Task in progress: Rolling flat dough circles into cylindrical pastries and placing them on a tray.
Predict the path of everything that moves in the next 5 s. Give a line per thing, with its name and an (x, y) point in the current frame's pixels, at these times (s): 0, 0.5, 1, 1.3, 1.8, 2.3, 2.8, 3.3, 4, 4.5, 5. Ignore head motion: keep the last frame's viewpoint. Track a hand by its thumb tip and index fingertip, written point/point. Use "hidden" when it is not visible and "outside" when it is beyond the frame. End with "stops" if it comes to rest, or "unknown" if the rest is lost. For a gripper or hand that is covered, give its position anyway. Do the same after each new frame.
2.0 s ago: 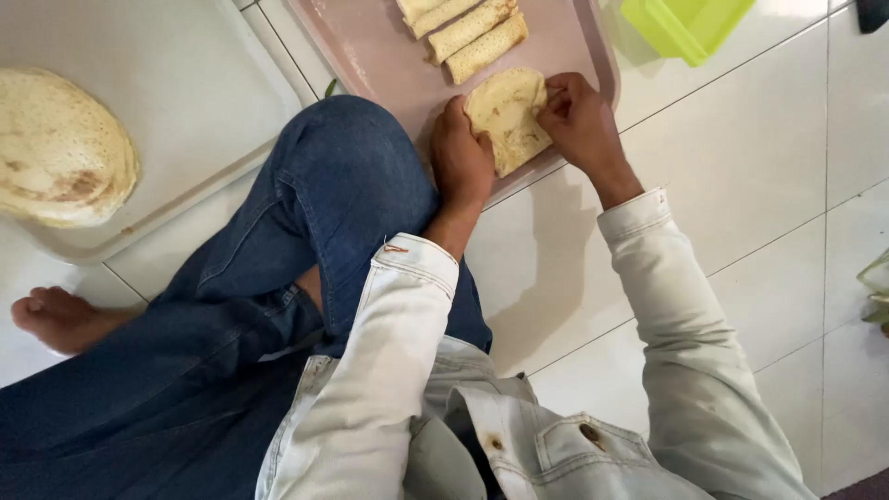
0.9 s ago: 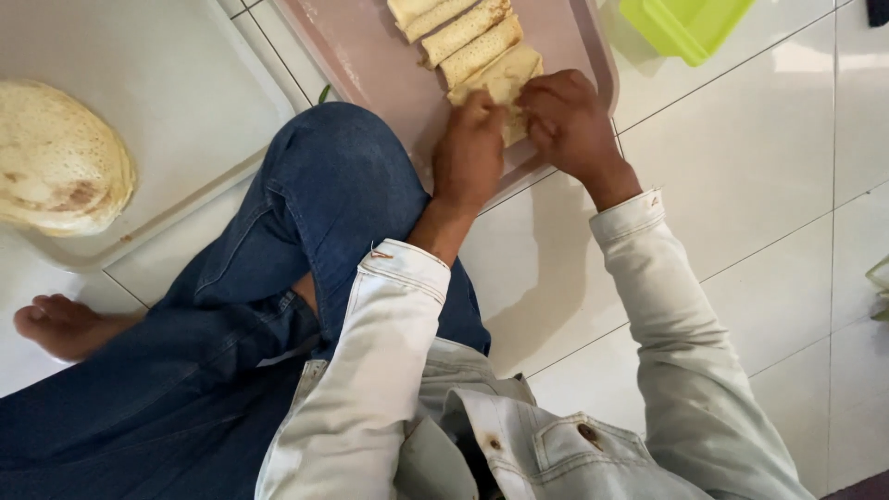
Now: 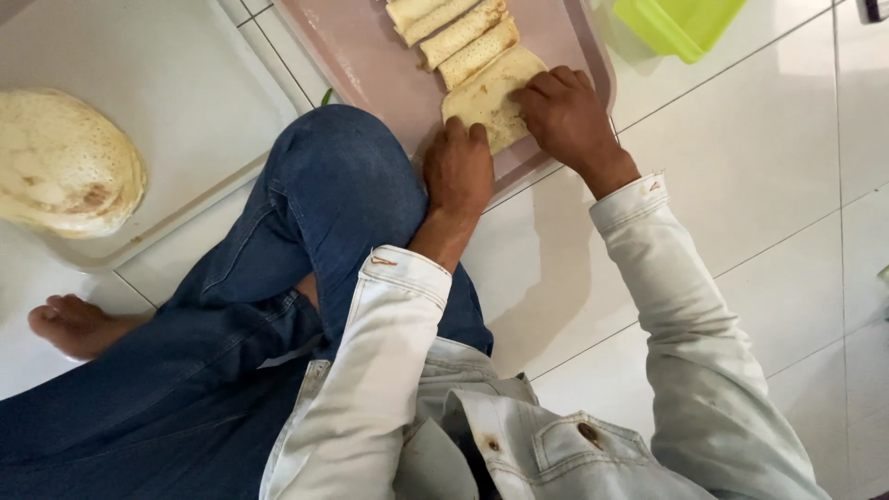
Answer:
left hand: (465, 146)/(474, 149) (473, 136)/(483, 138) (489, 147)/(494, 129) (496, 146)/(492, 124) (502, 152)/(509, 129) (511, 195)/(512, 198) (500, 157)/(497, 146) (500, 158)/(496, 153) (506, 151)/(502, 150) (502, 156)/(504, 142) (512, 167)/(514, 145)
right hand: (532, 108)/(516, 96) (528, 115)/(514, 102) (531, 115)/(527, 110) (523, 115)/(513, 107) (530, 111)/(527, 116) (555, 162)/(555, 158) (523, 134)/(524, 133) (521, 145)/(526, 147) (527, 146)/(528, 145) (559, 142)/(556, 127) (543, 154)/(534, 141)

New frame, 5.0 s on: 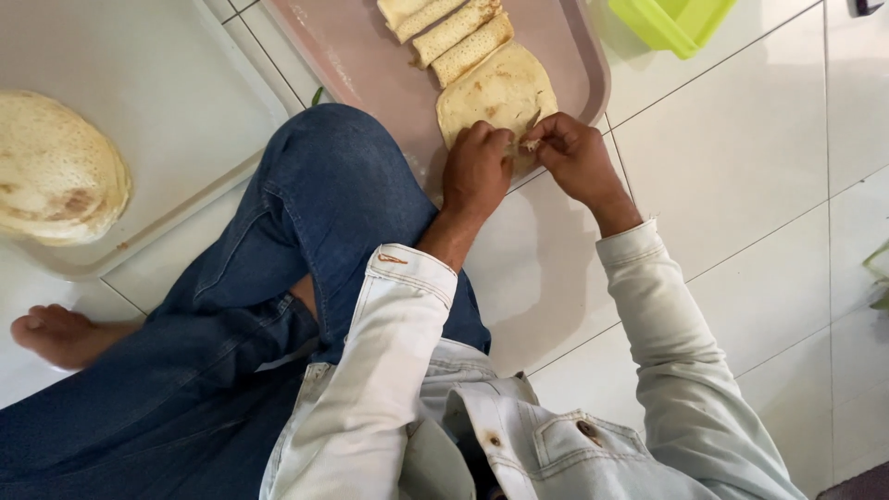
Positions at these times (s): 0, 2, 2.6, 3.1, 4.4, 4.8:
left hand: (507, 161)/(509, 139) (502, 152)/(492, 154) (496, 144)/(491, 152) (504, 153)/(497, 146) (512, 142)/(505, 151) (482, 150)/(483, 141)

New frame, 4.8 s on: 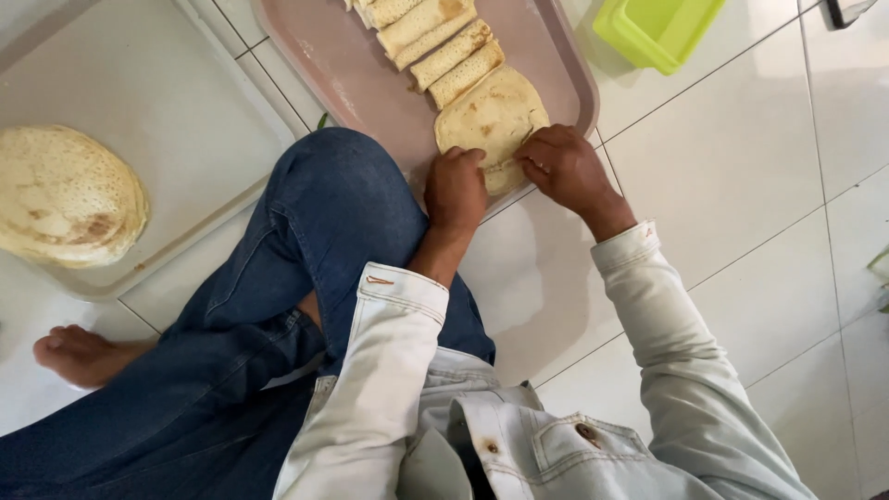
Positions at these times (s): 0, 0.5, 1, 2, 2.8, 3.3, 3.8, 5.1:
left hand: (481, 168)/(482, 160) (495, 176)/(489, 183) (502, 171)/(495, 172) (514, 157)/(507, 163) (490, 172)/(485, 175) (501, 188)/(496, 193) (507, 180)/(501, 186) (499, 158)/(493, 161)
right hand: (519, 159)/(519, 157) (519, 166)/(521, 167) (531, 154)/(529, 152) (532, 151)/(532, 150) (512, 165)/(512, 163) (549, 169)/(547, 163) (538, 173)/(536, 168) (523, 147)/(517, 133)

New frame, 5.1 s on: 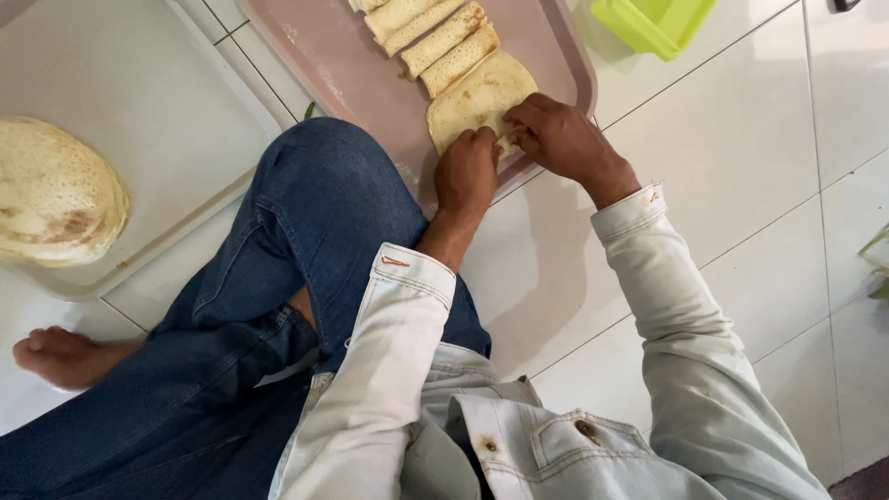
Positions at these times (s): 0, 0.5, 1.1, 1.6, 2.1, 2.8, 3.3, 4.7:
left hand: (495, 149)/(488, 152) (489, 144)/(485, 147) (485, 150)/(494, 146) (479, 143)/(484, 145) (506, 145)/(515, 129) (506, 141)/(513, 129) (464, 152)/(434, 113) (467, 141)/(456, 121)
right hand: (520, 137)/(514, 123) (522, 140)/(516, 134) (518, 136)/(509, 134) (510, 123)/(506, 122) (559, 105)/(548, 92) (530, 119)/(538, 100) (523, 117)/(526, 99) (525, 124)/(519, 115)

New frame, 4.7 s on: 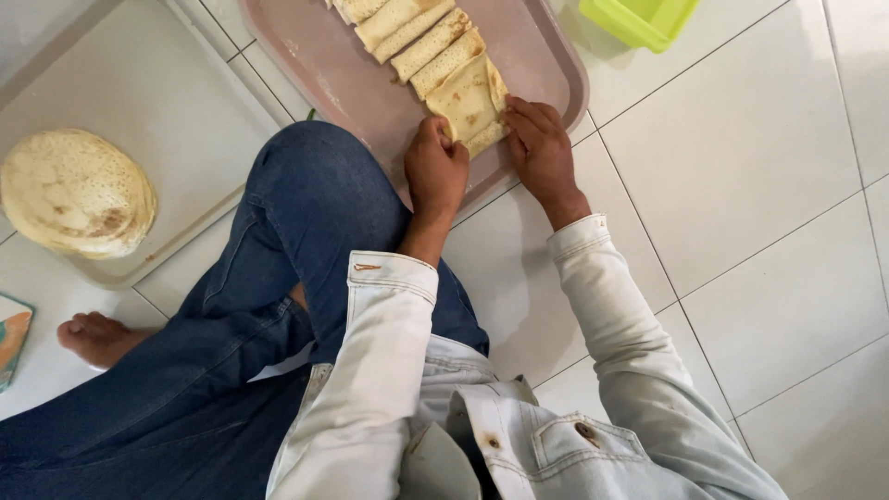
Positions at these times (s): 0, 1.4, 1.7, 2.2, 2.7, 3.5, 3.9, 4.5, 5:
left hand: (457, 142)/(445, 124) (465, 154)/(467, 159) (467, 155)/(468, 157) (461, 162)/(468, 149) (475, 148)/(470, 142) (467, 136)/(461, 136) (462, 132)/(459, 138) (450, 131)/(453, 125) (451, 141)/(458, 143)
right hand: (509, 123)/(504, 114) (509, 127)/(505, 126) (512, 125)/(508, 128) (506, 119)/(505, 116) (495, 123)/(499, 124) (494, 110)/(501, 112) (501, 118)/(499, 114) (502, 99)/(493, 104) (493, 103)/(483, 102)

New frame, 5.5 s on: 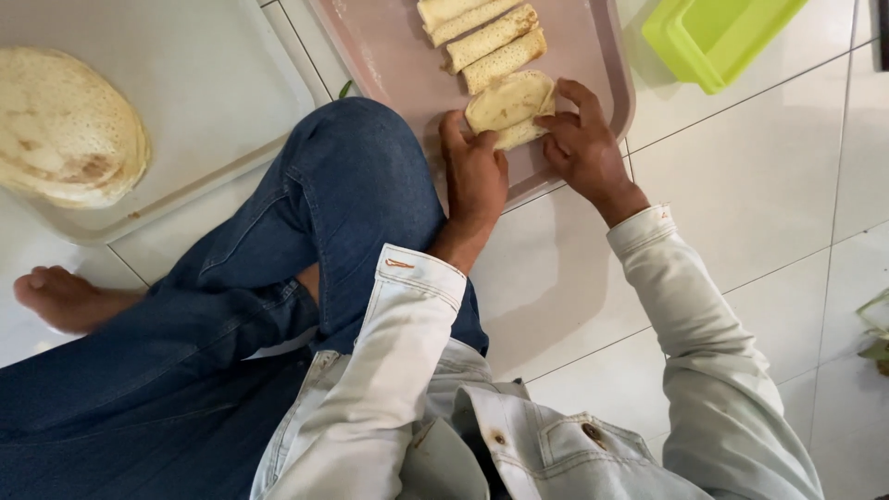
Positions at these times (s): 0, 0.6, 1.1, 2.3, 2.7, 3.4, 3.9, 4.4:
pale yellow filled dough wrapper: (511, 108) (510, 112) (512, 112) (511, 105) (508, 99) (513, 92) stops
left hand: (491, 146)/(483, 123) (495, 146)/(491, 134) (495, 147)/(495, 140) (492, 138)/(487, 127) (485, 119)/(478, 100) (486, 115)/(480, 94) (479, 119)/(480, 96) (474, 120)/(477, 95)
right hand: (550, 132)/(540, 121) (548, 134)/(543, 122) (543, 137)/(543, 117) (541, 123)/(546, 104) (539, 98)/(536, 76) (529, 99)/(530, 70) (527, 95)/(535, 64) (534, 87)/(537, 65)

